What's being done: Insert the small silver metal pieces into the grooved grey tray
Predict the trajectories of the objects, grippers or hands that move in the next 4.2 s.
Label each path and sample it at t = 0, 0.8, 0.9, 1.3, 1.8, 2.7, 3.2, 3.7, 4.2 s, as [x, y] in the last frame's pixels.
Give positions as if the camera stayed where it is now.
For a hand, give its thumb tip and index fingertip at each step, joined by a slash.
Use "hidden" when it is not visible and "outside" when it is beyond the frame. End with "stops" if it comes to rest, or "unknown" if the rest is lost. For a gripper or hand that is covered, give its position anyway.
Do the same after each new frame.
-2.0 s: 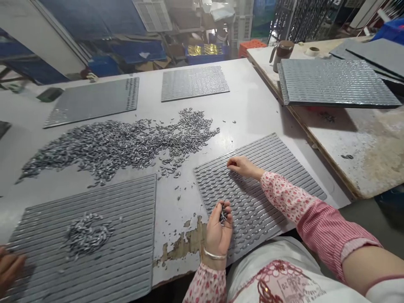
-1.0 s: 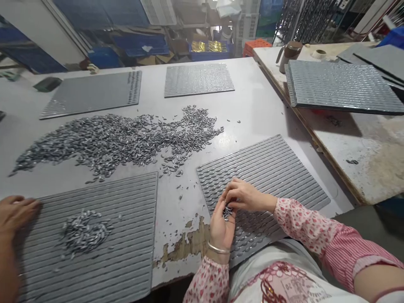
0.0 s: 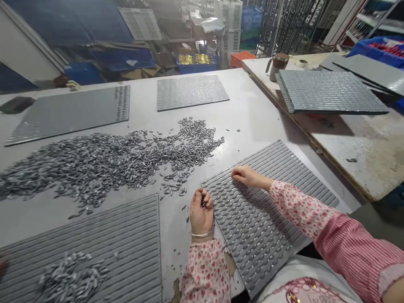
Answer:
handful of small silver metal pieces: [204, 202] [213, 205] [216, 205] [216, 206] [205, 203] [208, 204] [202, 202] stops
small silver metal piece: hidden hidden [218, 192] [218, 191] [226, 174] [224, 179] hidden hidden hidden
left hand: [199, 190]/[201, 189] [213, 192]/[214, 193] [215, 192]/[217, 192] [216, 192]/[219, 194] [201, 193]/[205, 195] [208, 193]/[208, 192] [196, 194]/[199, 190] [196, 193]/[198, 191] [200, 193]/[201, 191]
right hand: [235, 177]/[233, 179] [225, 186]/[225, 184] [221, 194]/[220, 190] [219, 191]/[220, 192] [225, 176]/[227, 175] [226, 178]/[225, 178] [215, 176]/[213, 176] [215, 180]/[215, 181] [212, 181]/[213, 181]

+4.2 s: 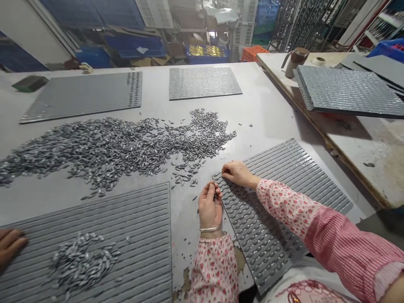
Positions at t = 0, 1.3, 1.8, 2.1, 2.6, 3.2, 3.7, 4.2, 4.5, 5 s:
small silver metal piece: hidden hidden hidden hidden hidden hidden [219, 179] [230, 164] [230, 167] hidden
right hand: [223, 175]/[224, 175] [224, 173]/[225, 173] [220, 176]/[221, 176] [217, 179]/[218, 180] [223, 170]/[225, 171] [222, 171]/[225, 170] [223, 176]/[224, 177] [231, 163]/[231, 164] [230, 166]/[230, 164] [233, 164]/[233, 163]

